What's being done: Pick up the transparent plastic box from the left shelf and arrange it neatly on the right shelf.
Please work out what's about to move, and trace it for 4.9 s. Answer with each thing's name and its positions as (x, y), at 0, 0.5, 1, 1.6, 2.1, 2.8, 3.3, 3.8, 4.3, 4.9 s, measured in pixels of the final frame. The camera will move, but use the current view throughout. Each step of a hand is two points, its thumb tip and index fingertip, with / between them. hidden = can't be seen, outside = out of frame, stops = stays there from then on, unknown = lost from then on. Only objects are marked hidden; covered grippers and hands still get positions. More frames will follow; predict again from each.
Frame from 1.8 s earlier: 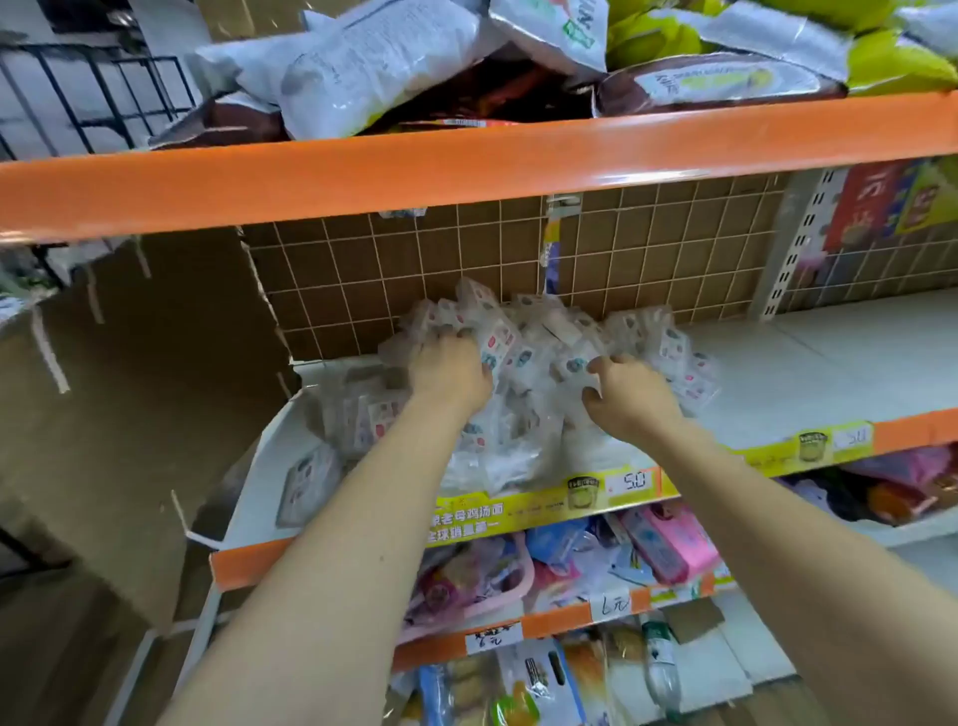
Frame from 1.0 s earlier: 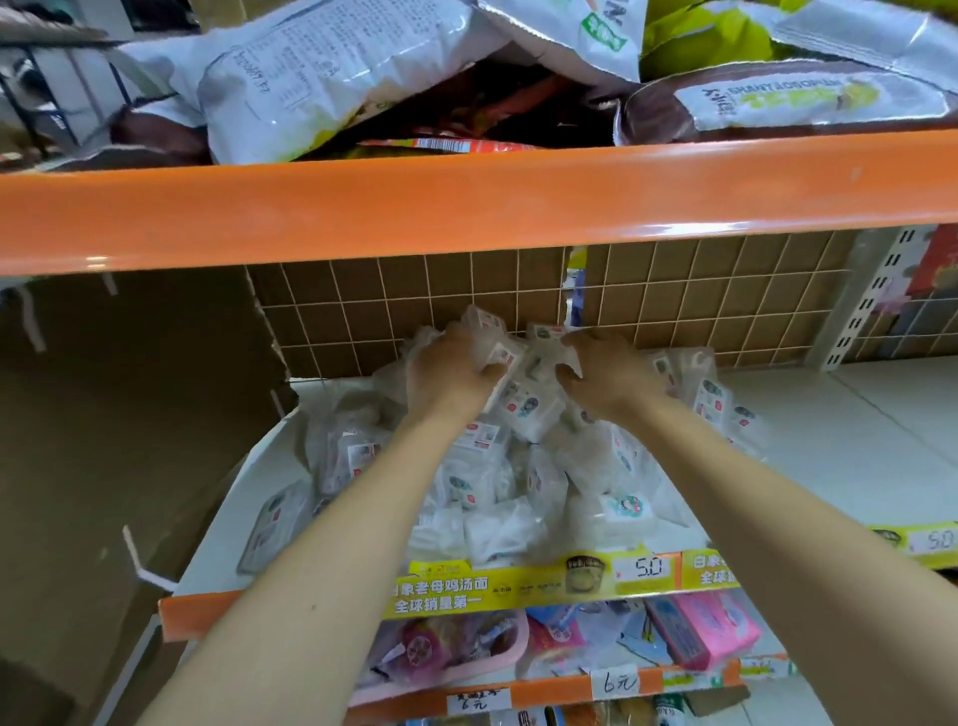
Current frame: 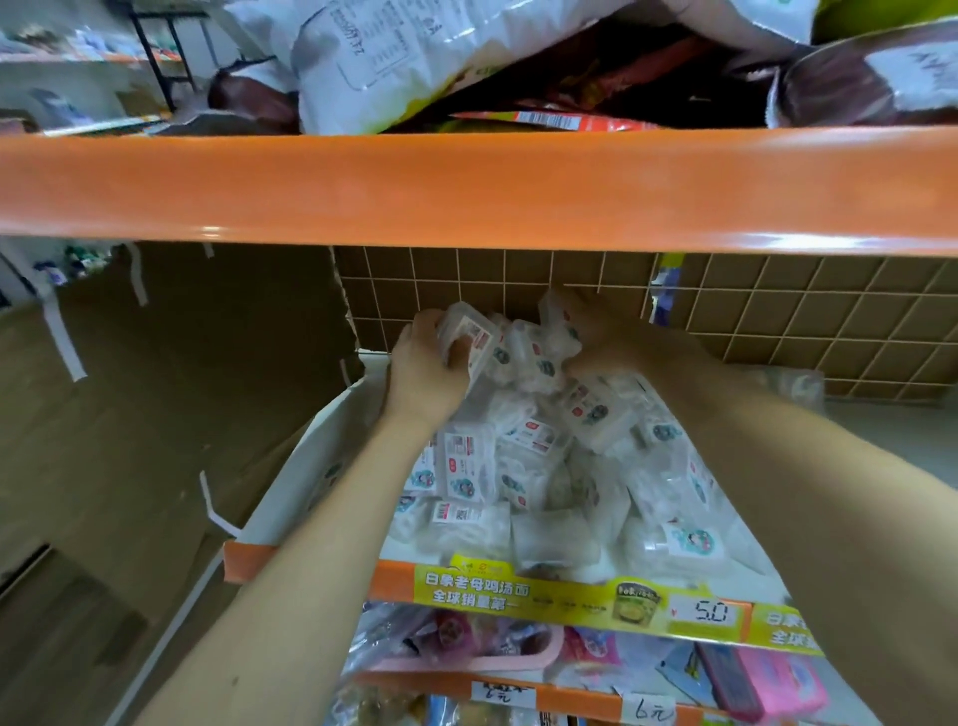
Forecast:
transparent plastic box with label: (469, 338) (496, 353) (661, 398) (789, 404) (839, 390) outside outside outside outside outside
transparent plastic box with label: (560, 325) (619, 352) (823, 409) (926, 425) outside outside outside outside outside outside
left hand: (460, 336)/(448, 320) (535, 364)/(487, 329) (679, 438)/(632, 381) (826, 431)/(749, 367) (860, 422)/(813, 352) outside outside outside outside outside
right hand: (561, 374)/(550, 289) (618, 386)/(626, 299) (833, 436)/(815, 369) (945, 462)/(933, 409) outside outside outside outside outside outside

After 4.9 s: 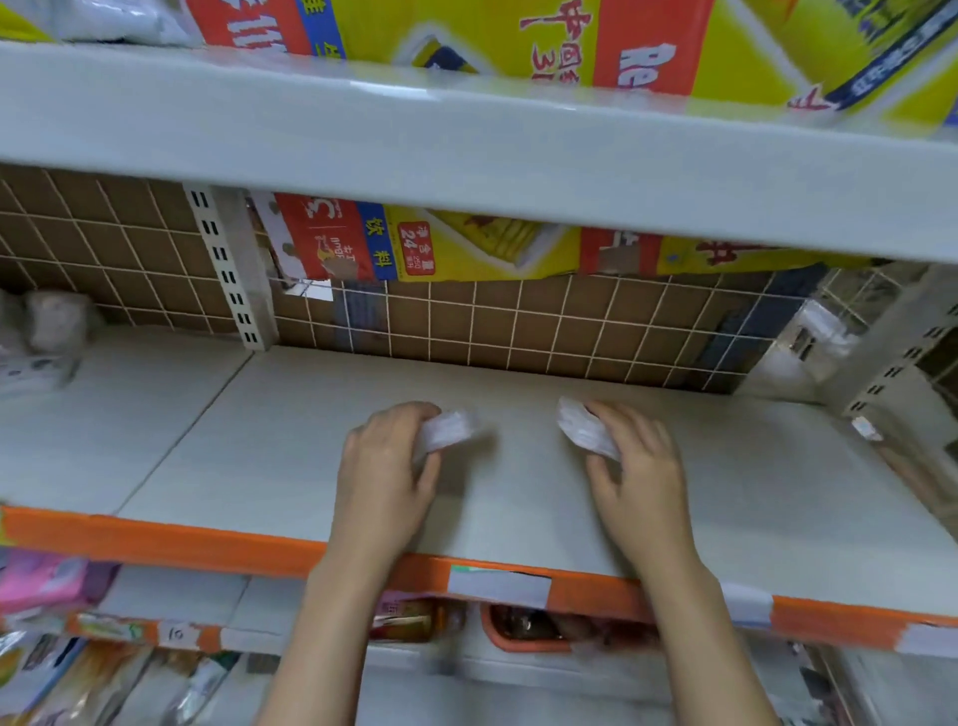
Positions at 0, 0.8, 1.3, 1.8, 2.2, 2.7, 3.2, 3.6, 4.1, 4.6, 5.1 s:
transparent plastic box with label: (445, 433) (500, 444) (788, 493) (713, 457) (696, 456) (712, 458) (772, 410) (768, 403) stops
transparent plastic box with label: (588, 430) (659, 468) (842, 491) (848, 420) (802, 403) (812, 406) stops
left hand: (432, 451)/(436, 418) (502, 460)/(500, 427) (783, 507)/(781, 468) (724, 476)/(709, 438) (701, 482)/(694, 442) (697, 478)/(712, 441) (763, 411)/(768, 387) (775, 423)/(766, 399) (783, 433)/(775, 396) (702, 489)/(681, 496) (375, 490)/(367, 485)
right hand: (602, 456)/(590, 404) (676, 489)/(655, 447) (869, 520)/(852, 473) (871, 437)/(863, 405) (836, 435)/(814, 405) (821, 428)/(819, 398) (874, 483)/(860, 464) (880, 481)/(863, 460) (876, 481)/(861, 458) (794, 503)/(785, 485) (559, 505)/(555, 477)

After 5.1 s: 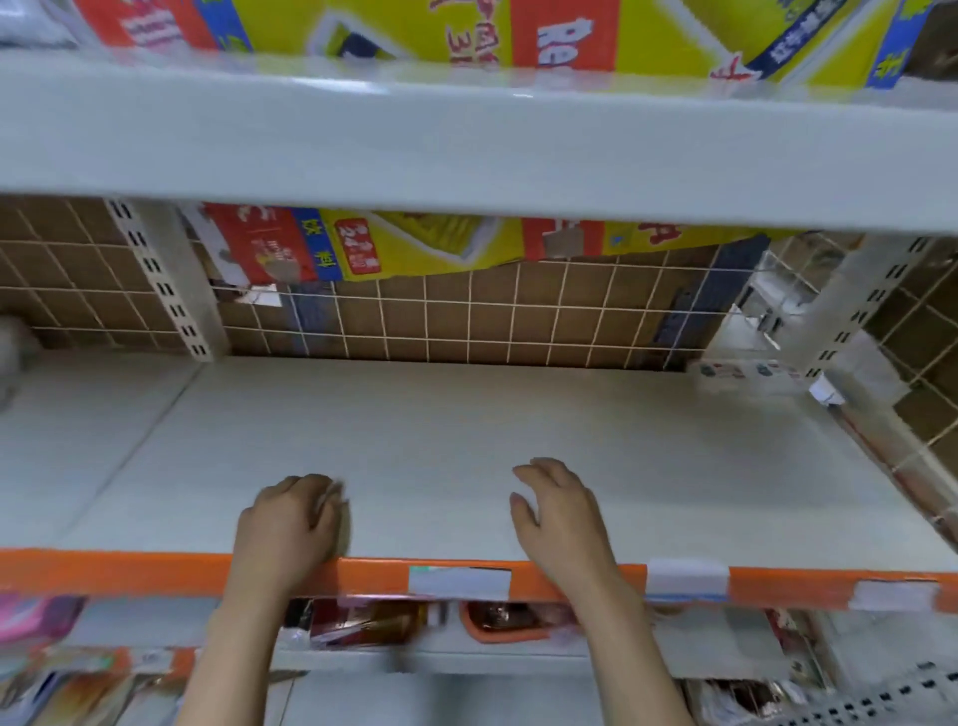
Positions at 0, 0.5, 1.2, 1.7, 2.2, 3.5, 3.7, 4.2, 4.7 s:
transparent plastic box with label: hidden outside outside outside outside outside outside outside (10, 445)
left hand: (331, 497)/(324, 492) (310, 500)/(315, 490) (155, 487)/(171, 478) (81, 490)/(112, 482) (13, 458)/(44, 457) outside outside outside outside
right hand: (517, 496)/(513, 468) (454, 482)/(454, 457) (329, 464)/(336, 439) (244, 472)/(264, 452) (207, 451)/(228, 439) outside outside outside outside/(31, 407)

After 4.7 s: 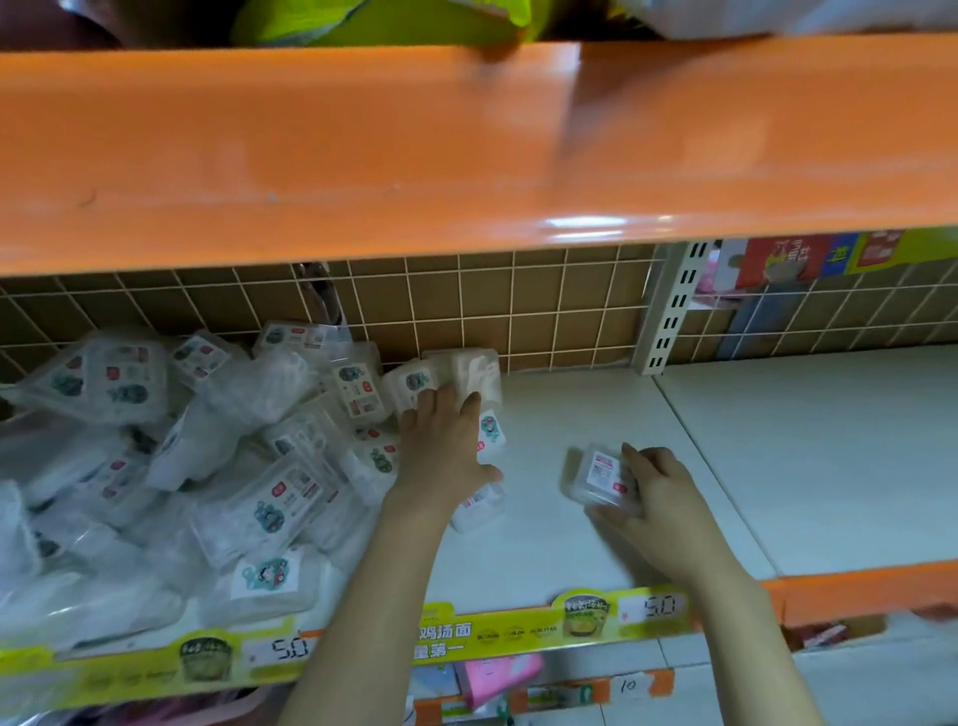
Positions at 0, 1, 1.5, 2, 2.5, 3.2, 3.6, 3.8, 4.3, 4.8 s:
transparent plastic box with label: (605, 479) (788, 470) (859, 482) (913, 451) outside outside outside outside outside outside
transparent plastic box with label: (485, 434) (674, 450) (735, 475) (733, 465) outside outside outside outside outside outside
left hand: (501, 461)/(477, 386) (698, 469)/(673, 374) (753, 526)/(751, 419) (784, 499)/(702, 414) outside outside outside outside outside outside
right hand: (591, 503)/(620, 438) (804, 497)/(801, 442) (867, 511)/(876, 447) (920, 468)/(910, 419) outside outside outside outside outside outside

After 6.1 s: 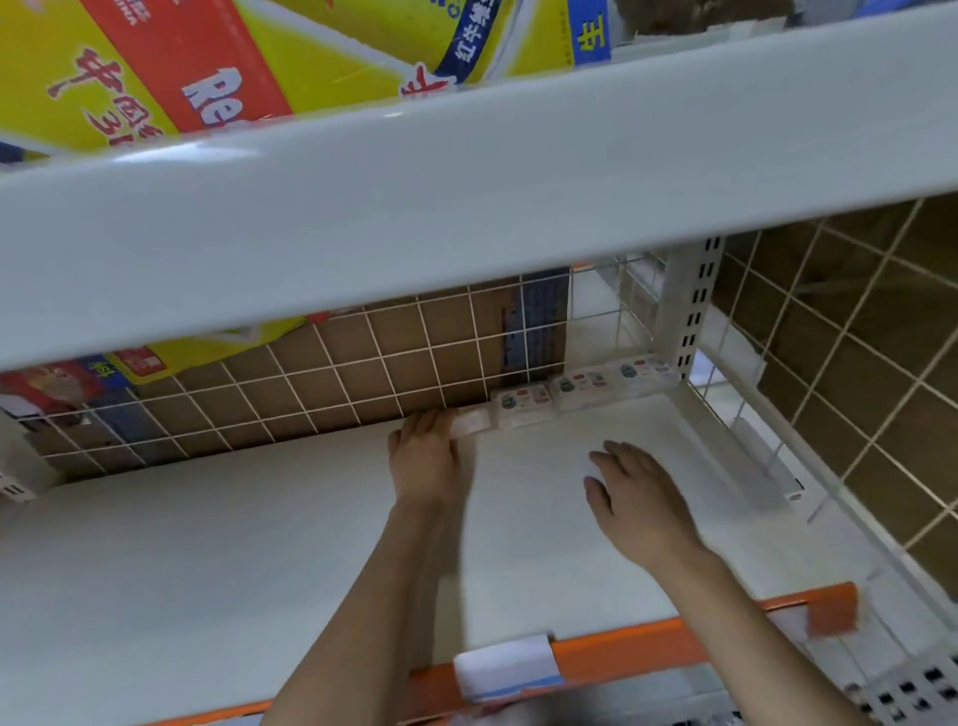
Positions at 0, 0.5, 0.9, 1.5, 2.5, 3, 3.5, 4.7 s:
left hand: (444, 448)/(456, 424) (489, 443)/(461, 404) (489, 467)/(470, 426) (313, 578)/(318, 587) (79, 647)/(117, 633) outside outside outside
right hand: (594, 482)/(601, 476) (596, 479)/(600, 476) (599, 480)/(601, 478) (448, 561)/(456, 542) (228, 598)/(256, 554) outside/(39, 616) outside outside

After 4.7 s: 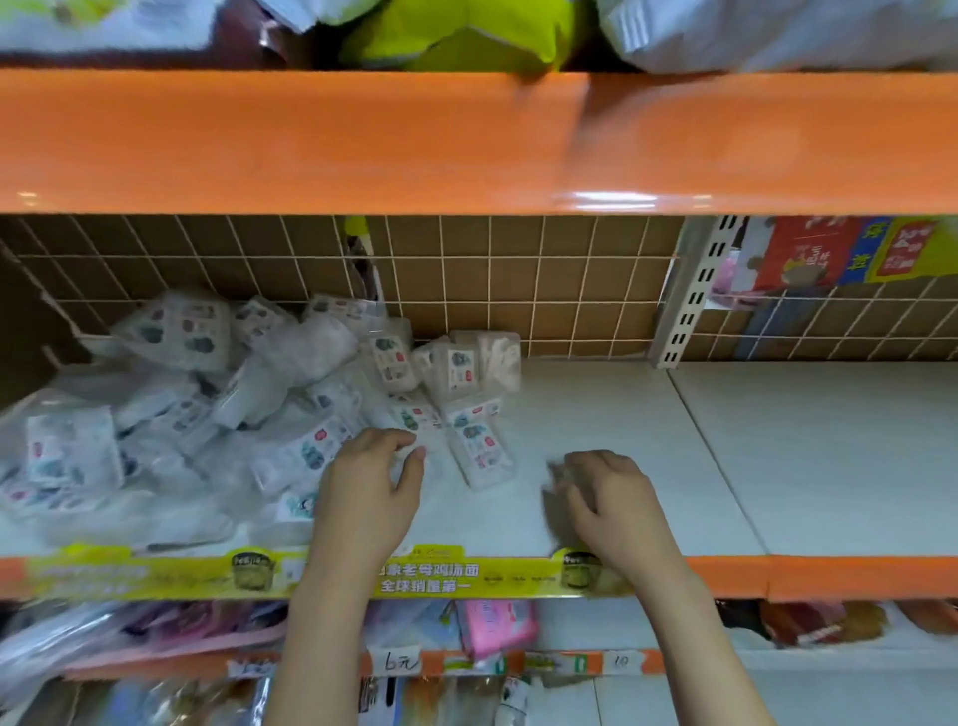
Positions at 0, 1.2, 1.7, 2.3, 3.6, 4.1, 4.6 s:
transparent plastic box with label: (198, 331) (198, 331) (198, 331) (207, 332) (376, 406) (463, 440) (455, 436)
transparent plastic box with label: (314, 347) (314, 347) (306, 348) (318, 342) (507, 405) (578, 439) (562, 424)
left hand: (416, 450)/(411, 446) (102, 368)/(128, 370) (116, 386)/(130, 367) (219, 354)/(200, 275) (397, 434)/(370, 348) (499, 474)/(469, 375) (484, 453)/(451, 394)
right hand: (570, 485)/(568, 474) (293, 370)/(311, 332) (304, 384)/(313, 299) (328, 372)/(310, 314) (502, 420)/(524, 372) (585, 439)/(571, 404) (577, 458)/(567, 384)

